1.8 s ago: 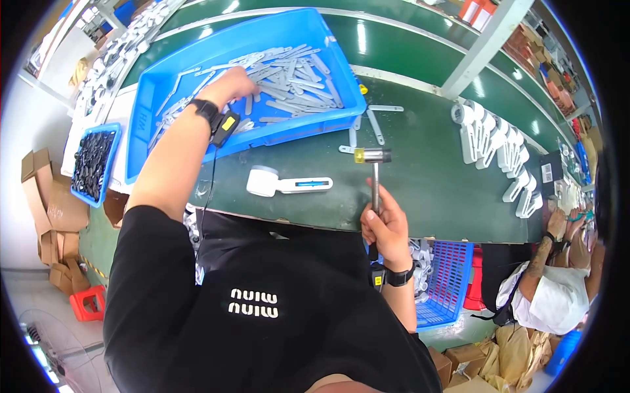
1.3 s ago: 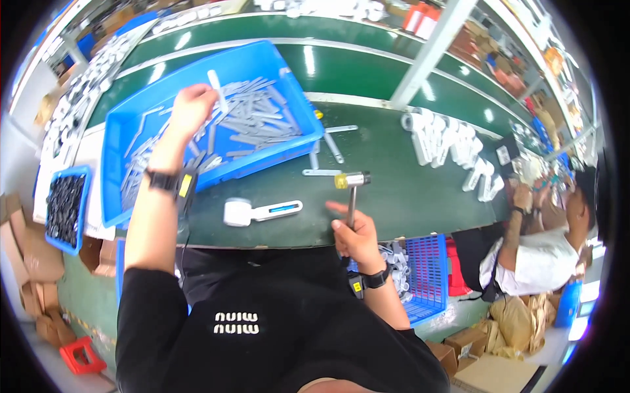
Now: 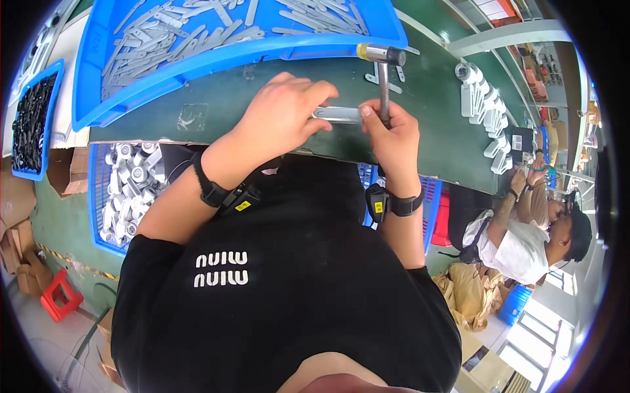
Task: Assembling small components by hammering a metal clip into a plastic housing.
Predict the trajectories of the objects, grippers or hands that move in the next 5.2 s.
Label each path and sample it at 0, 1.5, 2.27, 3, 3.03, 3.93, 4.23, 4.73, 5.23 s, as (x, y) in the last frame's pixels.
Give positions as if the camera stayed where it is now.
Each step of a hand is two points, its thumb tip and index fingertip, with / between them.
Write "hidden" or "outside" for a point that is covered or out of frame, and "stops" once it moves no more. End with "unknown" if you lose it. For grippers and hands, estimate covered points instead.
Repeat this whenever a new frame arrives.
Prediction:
small mallet with yellow and black head: (383, 81) (364, 83) (386, 129) (393, 128) (394, 126) (428, 123) (405, 109) (361, 115) (355, 126)
white plastic housing with round head: (320, 116) (306, 103) (311, 105) (338, 100) stops
flat gray cover strip: (338, 114) (350, 111) (352, 112) (325, 111) (326, 111) (325, 100) (320, 101) (312, 102) (307, 104)
left hand: (326, 124)/(329, 98) (334, 119)/(336, 112) (333, 118)/(334, 114) (312, 127)/(326, 113) (314, 124)/(326, 108) (313, 110)/(320, 92) (316, 111)/(317, 88) (315, 111)/(314, 83) (320, 111)/(316, 74)
right hand: (363, 107)/(361, 110) (362, 114)/(361, 108) (392, 159)/(391, 131) (393, 157)/(398, 127) (393, 155)/(398, 125) (391, 152)/(400, 120) (385, 146)/(391, 116) (377, 148)/(373, 119) (357, 148)/(356, 119)

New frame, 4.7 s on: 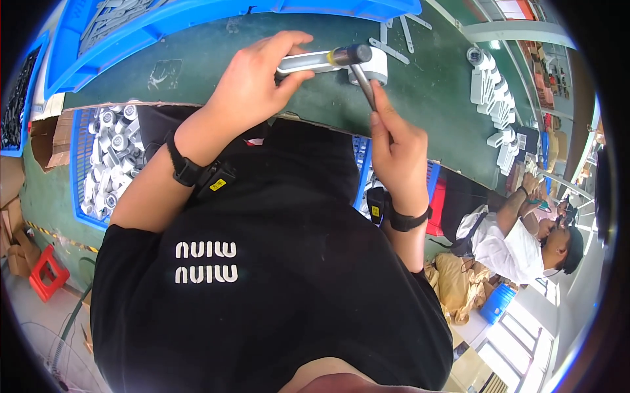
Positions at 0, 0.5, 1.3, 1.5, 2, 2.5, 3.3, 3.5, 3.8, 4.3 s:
small mallet with yellow and black head: (362, 82) (354, 91) (476, 90) (481, 100) (466, 127) (367, 88) (437, 102) (434, 96) (432, 94) (422, 84)
white plastic housing with round head: (332, 62) (336, 63) (303, 61) (180, 106) hidden hidden hidden hidden hidden hidden
white plastic housing with round head: hidden hidden (479, 76) (481, 83) (385, 93) (306, 78) stops
left hand: (309, 72)/(309, 40) (314, 73)/(312, 30) (253, 46)/(262, 52) (119, 105)/(142, 103) (89, 175)/(93, 172) (105, 79)/(111, 81) outside outside outside outside
right hand: (378, 122)/(376, 86) (355, 117)/(357, 81) (470, 93)/(481, 88) (472, 102)/(478, 95) (425, 121)/(431, 95) (364, 106)/(365, 72) (400, 111)/(402, 95) (398, 109)/(399, 93) (399, 107)/(398, 93) (393, 101)/(390, 91)

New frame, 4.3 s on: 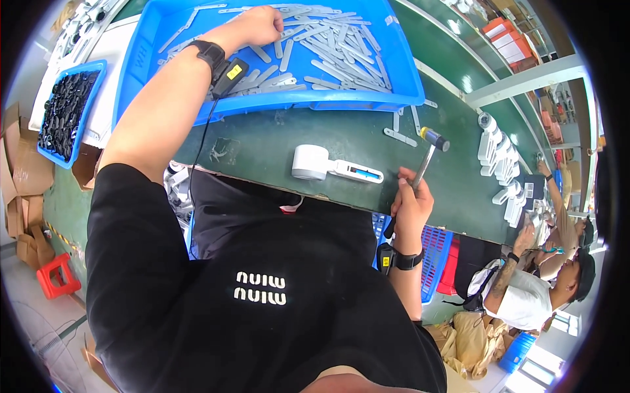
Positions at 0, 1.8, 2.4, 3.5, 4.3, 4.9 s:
small mallet with yellow and black head: (426, 161) (406, 142) (390, 144) (385, 146) (428, 205) (400, 197)
white plastic housing with round head: (333, 167) (339, 165) (341, 164) (330, 154) (336, 157) (350, 156)
flat gray cover strip: hidden (356, 165) (357, 166) (363, 168) (370, 172) (358, 185)
left hand: (277, 36)/(278, 28) (351, 170)/(350, 150) (345, 169)/(339, 161) (356, 174)/(352, 167) (353, 172)/(350, 172) (341, 177)/(366, 177)
right hand: (403, 178)/(401, 169) (380, 165)/(380, 164) (374, 165)/(377, 166) (369, 167)/(370, 166) (407, 225)/(420, 198) (396, 221)/(404, 193)

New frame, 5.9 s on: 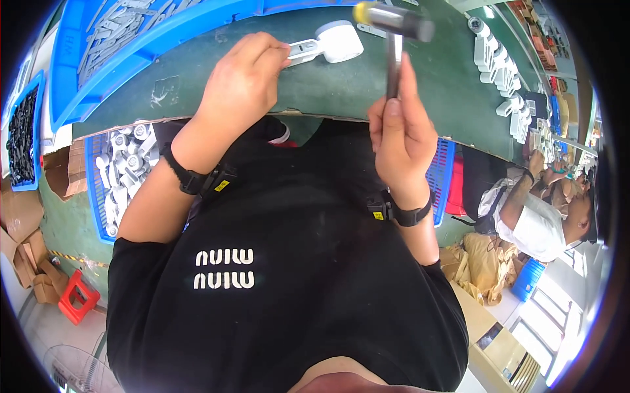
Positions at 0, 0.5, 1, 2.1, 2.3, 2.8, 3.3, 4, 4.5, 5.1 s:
small mallet with yellow and black head: (394, 57) (362, 66) (328, 67) (396, 50) (392, 56) (418, 65) (404, 66) (418, 71) (426, 49) (393, 36)
white plastic housing with round head: (317, 47) (311, 49) (307, 50) (292, 39) (384, 58) (314, 68) (314, 68) (314, 68) (342, 74) (320, 72)
flat gray cover strip: (297, 51) (285, 55) (273, 59) hidden hidden hidden hidden hidden hidden hidden
flat gray cover strip: hidden hidden hidden hidden hidden hidden hidden outside (370, 71) (344, 68)
left hand: (281, 61)/(284, 53) (286, 65)/(282, 46) (287, 66)/(278, 35) (296, 42)/(299, 3) (384, 69)/(403, 36) outside outside outside (338, 79)/(348, 71) (326, 77)/(325, 54)
right hand: (373, 104)/(369, 65) (367, 105)/(367, 64) (353, 107)/(340, 71) (395, 78)/(393, 50) (392, 84)/(388, 56) (390, 92)/(392, 71) (381, 99)/(380, 73) (385, 94)/(380, 75) (397, 69)/(386, 68) (371, 65)/(371, 68)

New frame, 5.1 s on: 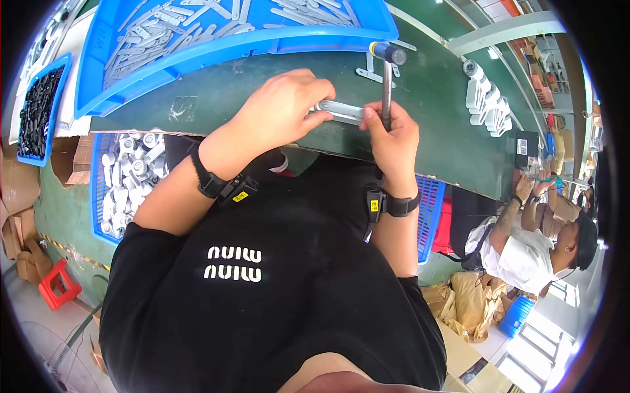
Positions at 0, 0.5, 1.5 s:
small mallet with yellow and black head: (387, 82) (380, 84) (371, 85)
left hand: (324, 115)/(325, 95) (327, 116)/(321, 106) (341, 121)/(342, 110)

